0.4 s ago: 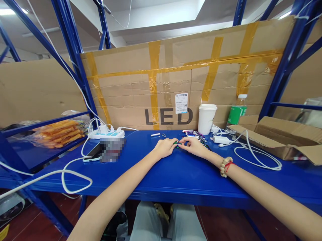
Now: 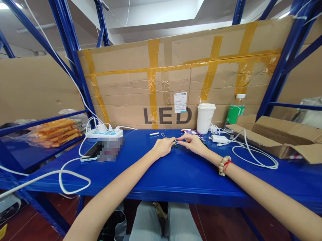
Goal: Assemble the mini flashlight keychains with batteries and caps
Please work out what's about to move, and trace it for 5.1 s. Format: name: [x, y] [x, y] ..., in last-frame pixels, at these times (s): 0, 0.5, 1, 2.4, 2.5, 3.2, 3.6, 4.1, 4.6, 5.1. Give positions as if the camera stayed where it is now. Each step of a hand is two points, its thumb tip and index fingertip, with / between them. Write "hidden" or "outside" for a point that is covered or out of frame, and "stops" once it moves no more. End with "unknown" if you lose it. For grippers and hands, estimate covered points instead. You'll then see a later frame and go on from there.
right hand: [177, 142]/[176, 140] [177, 141]/[178, 140] [178, 142]/[179, 143] [178, 142]/[182, 144] [178, 140]/[181, 143] [179, 138]/[180, 141] [179, 139]/[178, 140] [178, 140]/[178, 140] [178, 140]/[177, 140] [178, 140]/[180, 144]

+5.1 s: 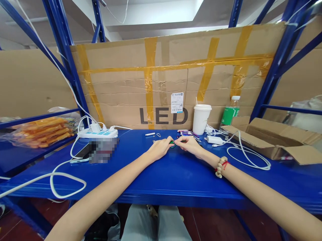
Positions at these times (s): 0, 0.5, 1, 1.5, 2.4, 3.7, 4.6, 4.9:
right hand: [174, 141]/[175, 145] [173, 140]/[176, 144] [175, 142]/[174, 142] [176, 148]/[177, 148] [174, 144]/[177, 145] [173, 143]/[175, 145] [174, 145]/[180, 148] [173, 142]/[179, 146]

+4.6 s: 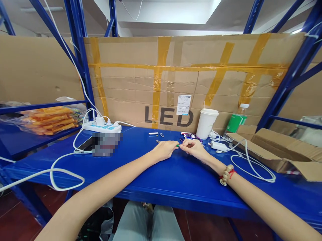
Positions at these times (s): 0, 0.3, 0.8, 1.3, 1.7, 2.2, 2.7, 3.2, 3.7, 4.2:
green mini flashlight keychain: [178, 145] [177, 143] [175, 141] [175, 141] [176, 142] [177, 143] [167, 143] [167, 146] [167, 145] [165, 144]
left hand: [177, 148]/[177, 148] [176, 145]/[176, 145] [174, 142]/[176, 140] [175, 142]/[177, 141] [177, 144]/[178, 145] [177, 144]/[179, 147] [166, 144]/[169, 146] [168, 147]/[171, 149] [169, 147]/[171, 147] [168, 145]/[170, 144]
right hand: [179, 146]/[184, 150] [178, 143]/[183, 148] [177, 142]/[178, 143] [179, 142]/[177, 142] [179, 143]/[179, 144] [179, 144]/[181, 146] [168, 143]/[173, 146] [168, 144]/[173, 149] [168, 143]/[174, 150] [169, 141]/[170, 142]

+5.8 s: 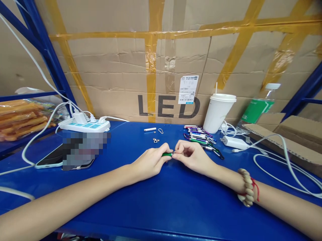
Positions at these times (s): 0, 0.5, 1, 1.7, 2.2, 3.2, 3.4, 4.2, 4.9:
green mini flashlight keychain: [168, 155] [167, 154] [167, 152] [167, 149] [169, 148] [163, 144] [165, 145] [169, 149] [173, 157]
small metal flashlight cap: hidden hidden hidden hidden [175, 146] hidden hidden [174, 150] [178, 157]
left hand: [171, 156]/[170, 158] [171, 155]/[171, 156] [168, 153]/[173, 151] [170, 151]/[173, 149] [172, 150]/[174, 147] [168, 145]/[170, 145] [168, 146]/[172, 146] [170, 150]/[172, 157] [173, 158]/[176, 165]
right hand: [171, 155]/[182, 158] [170, 153]/[181, 157] [167, 156]/[179, 162] [170, 148]/[178, 153] [176, 144]/[178, 151] [174, 145]/[171, 141] [173, 146]/[171, 146] [175, 152]/[173, 153] [177, 160]/[181, 162]

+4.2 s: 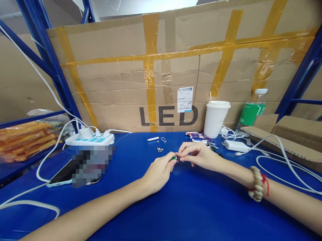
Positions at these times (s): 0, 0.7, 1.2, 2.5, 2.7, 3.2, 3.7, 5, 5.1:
green mini flashlight keychain: [174, 158] [179, 166] [174, 161] [156, 147] [159, 152] [161, 153] [163, 155] [172, 156] [172, 156]
small metal flashlight cap: [178, 159] [183, 165] hidden [177, 153] hidden hidden hidden hidden hidden
small metal flashlight cap: [159, 151] [159, 151] [159, 151] [159, 149] [164, 151] [172, 158] [177, 160] [177, 152] [176, 153]
left hand: [175, 159]/[177, 166] [179, 166]/[182, 173] [176, 162]/[180, 164] [161, 148]/[160, 151] [161, 154]/[163, 154] [174, 157]/[166, 155] [181, 158]/[166, 155] [177, 155]/[177, 163] [177, 155]/[176, 164]
right hand: [180, 160]/[177, 161] [182, 168]/[187, 170] [176, 163]/[183, 165] [178, 154]/[179, 159] [179, 155]/[178, 158] [176, 161]/[173, 155] [175, 165]/[173, 160] [180, 152]/[176, 149] [179, 153]/[175, 151]

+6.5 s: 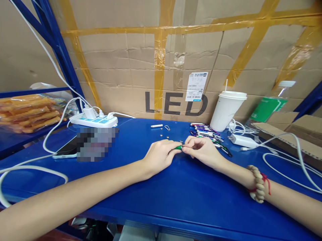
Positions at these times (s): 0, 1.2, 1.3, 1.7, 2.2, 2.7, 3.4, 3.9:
green mini flashlight keychain: [178, 147] [174, 141] [175, 141] [177, 143] [181, 149] [180, 149] [178, 145] [173, 141]
small metal flashlight cap: hidden [181, 139] [181, 139] [183, 143] [186, 149] [185, 147] [182, 142] [181, 138]
left hand: [180, 149]/[184, 147] [179, 141]/[182, 144] [179, 141]/[182, 144] [182, 144]/[186, 145] [182, 149]/[185, 156] [181, 151]/[187, 151] [181, 147]/[187, 144] [178, 141]/[182, 140]
right hand: [180, 150]/[188, 153] [183, 140]/[181, 140] [183, 141]/[180, 140] [184, 145]/[183, 145] [186, 151]/[187, 153] [184, 151]/[189, 154] [183, 146]/[186, 148] [185, 138]/[179, 139]

